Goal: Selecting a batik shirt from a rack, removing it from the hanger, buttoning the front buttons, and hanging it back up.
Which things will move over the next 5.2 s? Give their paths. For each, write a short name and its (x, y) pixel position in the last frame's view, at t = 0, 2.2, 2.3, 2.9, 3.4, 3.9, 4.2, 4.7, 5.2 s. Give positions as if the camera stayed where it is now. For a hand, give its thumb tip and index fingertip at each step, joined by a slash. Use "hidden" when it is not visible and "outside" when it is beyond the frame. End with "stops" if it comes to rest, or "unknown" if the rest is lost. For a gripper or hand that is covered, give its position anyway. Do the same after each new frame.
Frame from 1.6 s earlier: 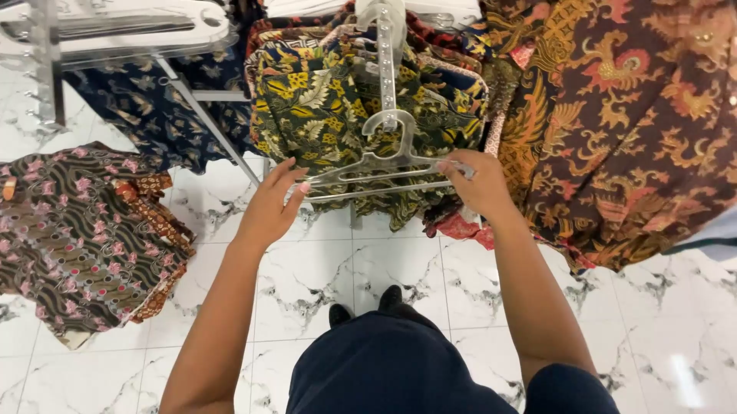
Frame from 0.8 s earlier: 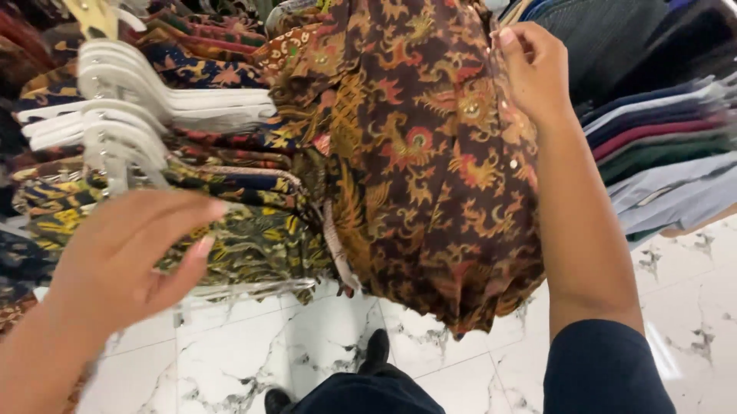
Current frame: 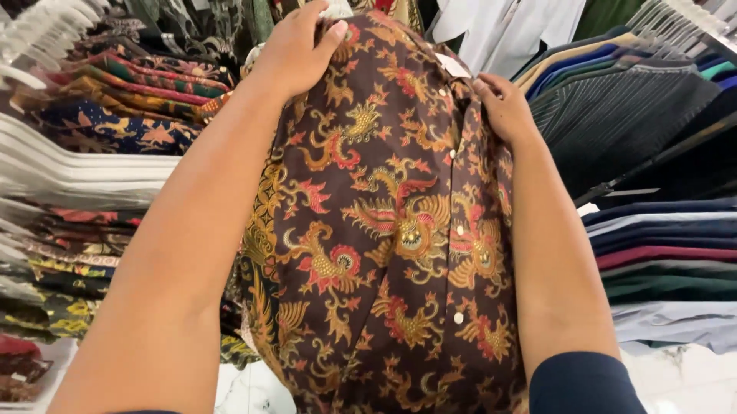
brown batik shirt with red and gold birds: (397, 224) outside outside outside outside outside outside outside outside
left hand: (338, 33)/(326, 1) outside outside outside outside outside outside outside outside

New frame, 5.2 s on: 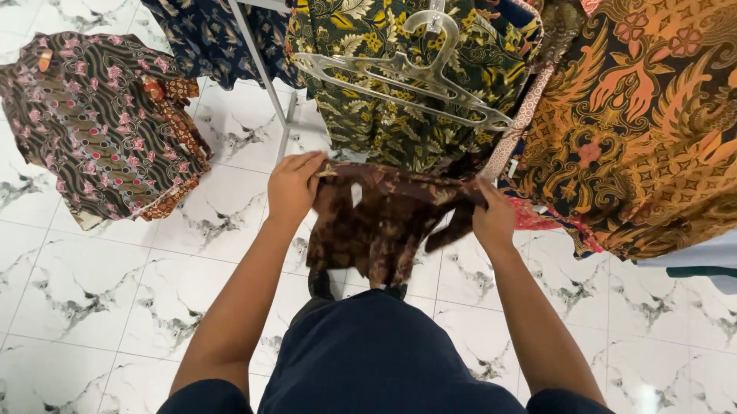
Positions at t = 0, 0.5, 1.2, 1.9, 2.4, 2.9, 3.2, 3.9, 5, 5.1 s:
brown batik shirt with red and gold birds: (386, 213) (367, 251) (371, 245) (377, 229) (368, 235) (387, 237) (394, 233) (404, 220) (357, 208) (352, 213)
left hand: (314, 177)/(324, 160) (305, 248)/(303, 246) (311, 249)/(308, 246) (320, 209)/(327, 204) (313, 219)/(311, 211) (364, 228)/(367, 218) (355, 216)/(367, 189) (367, 183)/(359, 185) (364, 188)/(344, 199) (361, 196)/(342, 206)
right hand: (477, 205)/(471, 184) (454, 266)/(451, 265) (465, 263)/(457, 260) (470, 233)/(457, 221) (446, 248)/(432, 237) (413, 221)/(397, 203) (424, 220)/(409, 200) (462, 206)/(451, 181) (449, 144)/(459, 117) (456, 116)/(468, 87)

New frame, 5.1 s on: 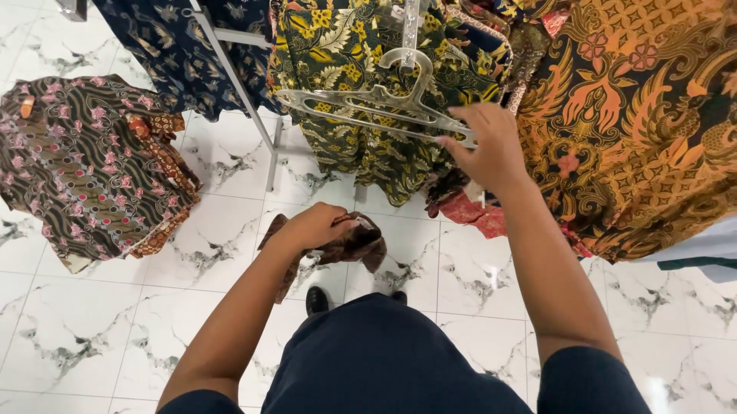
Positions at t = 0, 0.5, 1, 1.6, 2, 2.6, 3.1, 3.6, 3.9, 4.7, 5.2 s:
clear plastic hanger: (393, 106) (393, 109) (440, 157) (472, 213) (462, 231) (417, 242) (427, 265) (426, 263) (426, 262) (416, 267) (430, 257)
brown batik shirt with red and gold birds: (346, 241) (328, 246) (337, 241) (339, 229) (346, 241) (346, 267) (364, 268) (367, 262) (369, 256) (355, 268) (372, 252)
left hand: (353, 223)/(335, 235) (335, 224)/(324, 235) (335, 203)/(320, 226) (329, 181)/(307, 207) (359, 203)/(342, 226) (375, 241)/(367, 250) (402, 249)/(395, 245) (388, 248)/(375, 238) (341, 245)/(333, 230) (349, 244)/(343, 240) (315, 234)/(312, 214)
right hand: (438, 142)/(447, 114) (423, 123)/(418, 124) (455, 179)/(455, 180) (481, 229)/(485, 236) (471, 244)/(476, 251) (441, 251)/(445, 254) (417, 270)/(423, 260) (420, 265)/(419, 261) (432, 263)/(431, 255) (409, 273)/(405, 266) (430, 264)/(431, 262)

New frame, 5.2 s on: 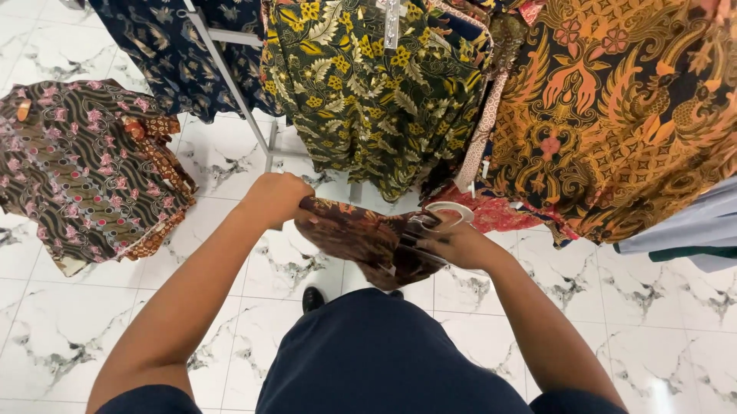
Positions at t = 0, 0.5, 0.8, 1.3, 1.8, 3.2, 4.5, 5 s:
clear plastic hanger: (421, 239) (414, 235) (400, 217) (374, 201) (372, 204) (387, 152) (379, 111) (379, 104)
brown batik shirt with red and gold birds: (366, 239) (394, 240) (384, 223) (361, 219) (388, 208) (383, 209) (371, 160) (370, 159)
left hand: (310, 221)/(306, 203) (375, 229)/(388, 206) (374, 193)/(385, 181) (361, 149)/(357, 151) (357, 154)/(359, 159) (338, 133)/(333, 134) (306, 131)/(287, 124) (245, 168)/(237, 155)
right hand: (422, 246)/(423, 245) (418, 242)/(419, 245) (403, 226)/(412, 228) (401, 195)/(403, 184) (434, 201)/(442, 198) (424, 243)/(427, 224) (433, 131)/(446, 126) (479, 180)/(483, 182)

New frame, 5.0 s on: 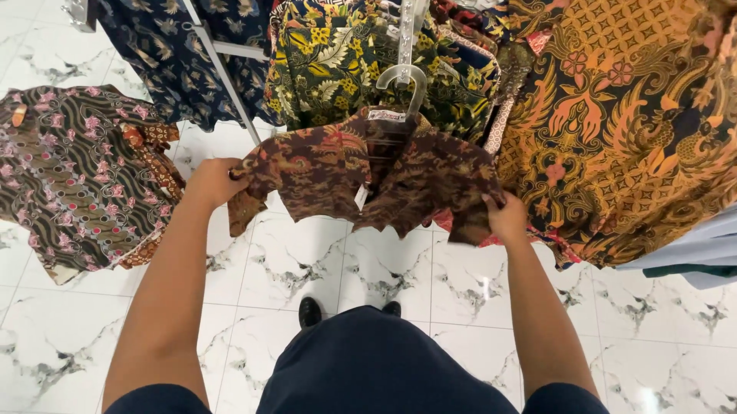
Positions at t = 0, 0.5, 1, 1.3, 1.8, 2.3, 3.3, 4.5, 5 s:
brown batik shirt with red and gold birds: (374, 175) (368, 167) (365, 167) (373, 169) (380, 187) (381, 190) (375, 181) stops
left hand: (249, 182)/(241, 168) (213, 209)/(208, 206) (238, 240)/(231, 238) (327, 251)/(329, 243) (365, 230)/(361, 214) (361, 244)/(360, 227) (371, 251)/(375, 244) (372, 253)/(375, 244) (386, 252)/(392, 243)
right hand: (482, 198)/(486, 200) (415, 237)/(417, 232) (362, 205)/(370, 181) (383, 222)/(388, 217) (387, 268)/(395, 262) (389, 268)/(392, 269) (383, 255)/(384, 253) (385, 257)/(387, 257) (394, 256)/(391, 254)

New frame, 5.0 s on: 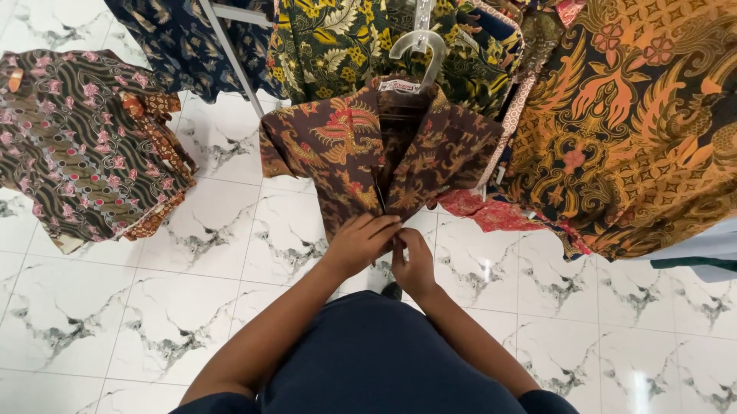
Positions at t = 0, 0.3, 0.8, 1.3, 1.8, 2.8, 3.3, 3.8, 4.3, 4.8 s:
brown batik shirt with red and gold birds: (383, 161) (384, 159) (388, 159) (388, 161) (394, 157) stops
left hand: (392, 236)/(397, 228) (394, 231)/(394, 229) (393, 233)/(396, 231) (382, 203)/(377, 182) (374, 208)/(376, 194) (377, 204)/(379, 196) (387, 203)/(377, 196) (393, 201)/(383, 196) stops
right hand: (400, 240)/(396, 238) (407, 231)/(413, 234) (409, 223)/(415, 223) (397, 243)/(393, 236) (401, 233)/(399, 225) (440, 204)/(441, 205) (440, 205)/(438, 204) (409, 205)/(410, 204) (405, 206)/(406, 205) (401, 207)/(401, 206)

